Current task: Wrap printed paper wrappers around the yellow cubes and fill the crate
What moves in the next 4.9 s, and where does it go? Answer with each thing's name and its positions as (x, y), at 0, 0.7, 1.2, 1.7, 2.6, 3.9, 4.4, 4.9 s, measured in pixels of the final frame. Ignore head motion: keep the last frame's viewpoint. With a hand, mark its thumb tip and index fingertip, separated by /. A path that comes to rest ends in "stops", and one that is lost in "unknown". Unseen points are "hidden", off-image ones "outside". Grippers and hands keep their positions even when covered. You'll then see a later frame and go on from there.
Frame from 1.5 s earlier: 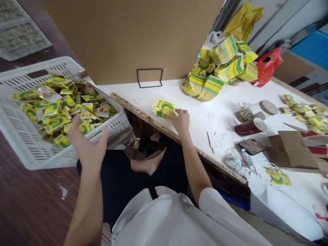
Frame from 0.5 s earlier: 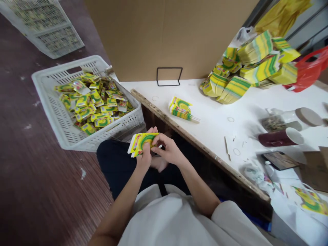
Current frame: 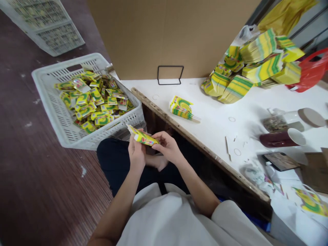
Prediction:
yellow-green printed paper box: (143, 138) (156, 144) (155, 148) (152, 143) (104, 115) stops
yellow-green printed paper box: (182, 106) (182, 106) (182, 106) (182, 106) (182, 106) (142, 140) (145, 140) (148, 146)
left hand: (136, 136)/(142, 136) (160, 153)/(153, 138) (157, 155)/(155, 140) (154, 151)/(150, 138) (128, 125)/(86, 108) (139, 138)/(146, 130) (139, 138)/(142, 138) (145, 155)/(137, 131)
right hand: (148, 147)/(151, 140) (159, 140)/(165, 124) (153, 150)/(150, 132) (156, 148)/(151, 141) (180, 120)/(181, 114) (146, 152)/(150, 147) (146, 150)/(150, 144) (157, 147)/(150, 150)

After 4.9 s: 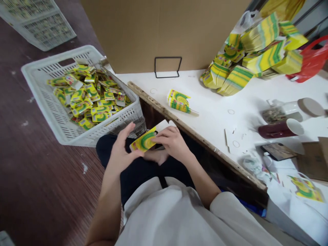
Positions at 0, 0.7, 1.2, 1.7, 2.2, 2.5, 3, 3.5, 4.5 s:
yellow-green printed paper box: (147, 139) (154, 144) (151, 142) (152, 141) (112, 105) (103, 116) stops
yellow-green printed paper box: (179, 99) (179, 99) (179, 99) (179, 99) (180, 100) (182, 99) (139, 137) (135, 137) (142, 138)
left hand: (145, 149)/(136, 125) (157, 148)/(154, 134) (154, 148)/(150, 131) (153, 149)/(150, 135) (125, 122)/(77, 111) (147, 140)/(135, 127) (135, 139)/(142, 129) (127, 135)/(136, 128) (136, 134)/(139, 135)
right hand: (157, 141)/(150, 144) (154, 138)/(148, 132) (155, 141)/(147, 128) (157, 145)/(152, 142) (181, 106)/(184, 101) (183, 107)/(187, 103) (153, 138)/(156, 136) (143, 147)/(149, 144) (147, 143)/(147, 138)

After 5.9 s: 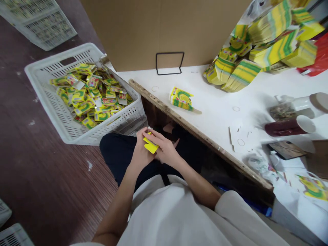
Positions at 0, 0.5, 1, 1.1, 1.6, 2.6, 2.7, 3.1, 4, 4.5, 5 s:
yellow-green printed paper box: (151, 143) (150, 141) (153, 139) (153, 137) (86, 87) stops
yellow-green printed paper box: (182, 97) (182, 97) (182, 97) (182, 97) (181, 98) (142, 134) (146, 135) (150, 135) (156, 141) (151, 139) (155, 135)
left hand: (154, 146)/(148, 129) (154, 149)/(149, 136) (156, 146)/(150, 133) (156, 145)/(151, 132) (131, 123)/(101, 111) (137, 133)/(140, 129) (141, 133)/(141, 132) (145, 143)/(133, 122) (158, 149)/(152, 130) (154, 146)/(150, 133) (158, 142)/(150, 128)
right hand: (153, 144)/(144, 132) (155, 146)/(149, 145) (154, 141)/(153, 123) (156, 136)/(151, 122) (186, 102)/(190, 100) (149, 143)/(149, 137) (152, 140)/(152, 138) (161, 136)/(152, 140) (153, 144)/(148, 127) (157, 144)/(151, 137) (161, 139)/(158, 120)

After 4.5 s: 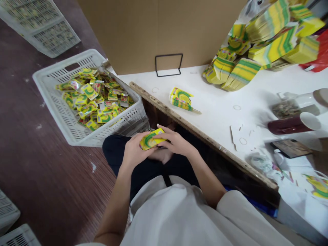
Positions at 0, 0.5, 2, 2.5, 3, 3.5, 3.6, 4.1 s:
yellow-green printed paper box: (152, 139) (156, 135) (156, 135) (99, 107) stops
yellow-green printed paper box: (181, 97) (181, 97) (181, 97) (181, 99) (143, 126) (145, 137) (144, 137) (151, 138)
left hand: (156, 146)/(151, 133) (159, 142)/(150, 128) (159, 140)/(151, 128) (145, 132)/(126, 119) (138, 143)/(142, 122) (139, 136)/(141, 133) (140, 134)/(141, 133) (158, 146)/(148, 132)
right hand: (158, 144)/(152, 137) (161, 139)/(158, 120) (162, 129)/(159, 122) (186, 104)/(189, 101) (155, 131)/(161, 126) (150, 141)/(151, 137) (153, 137)/(152, 138) (155, 138)/(156, 123)

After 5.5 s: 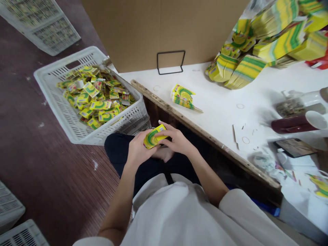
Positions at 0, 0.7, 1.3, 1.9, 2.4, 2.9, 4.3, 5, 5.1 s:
yellow-green printed paper box: (155, 137) (155, 137) (150, 129) hidden hidden hidden hidden hidden hidden
yellow-green printed paper box: (183, 95) (183, 95) (183, 95) (183, 95) (138, 129) (143, 129) (154, 137) (155, 128) (153, 129)
left hand: (158, 144)/(154, 131) (155, 143)/(153, 130) (150, 133)/(138, 121) (162, 140)/(151, 126) (135, 130)/(149, 120) (138, 127)/(144, 123) (163, 137)/(159, 126) (157, 137)/(154, 122) (158, 136)/(154, 123)
right hand: (159, 141)/(154, 135) (157, 143)/(157, 123) (165, 126)/(162, 118) (189, 104)/(192, 102) (152, 135)/(156, 134) (155, 135)/(154, 129) (161, 133)/(154, 129) (165, 126)/(167, 110) (163, 130)/(163, 112)

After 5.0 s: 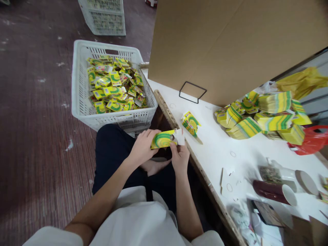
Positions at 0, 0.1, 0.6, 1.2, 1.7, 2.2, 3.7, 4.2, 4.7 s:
yellow-green printed paper box: (191, 122) (191, 122) (191, 122) (191, 122) (191, 122) (191, 122) (157, 134) (149, 140) (157, 138)
left hand: (156, 148)/(161, 134) (159, 147)/(161, 134) (159, 152)/(160, 136) (158, 152)/(160, 138) (158, 152)/(160, 137) (163, 148)/(162, 132) (150, 134)/(161, 127) (146, 129)/(149, 131) (149, 131)/(160, 132)
right hand: (170, 142)/(178, 129) (167, 144)/(174, 129) (167, 148)/(162, 143) (166, 150)/(161, 145) (166, 150)/(161, 144) (173, 140)/(176, 128) (163, 145)/(166, 143) (146, 155)/(153, 145) (157, 149)/(161, 139)

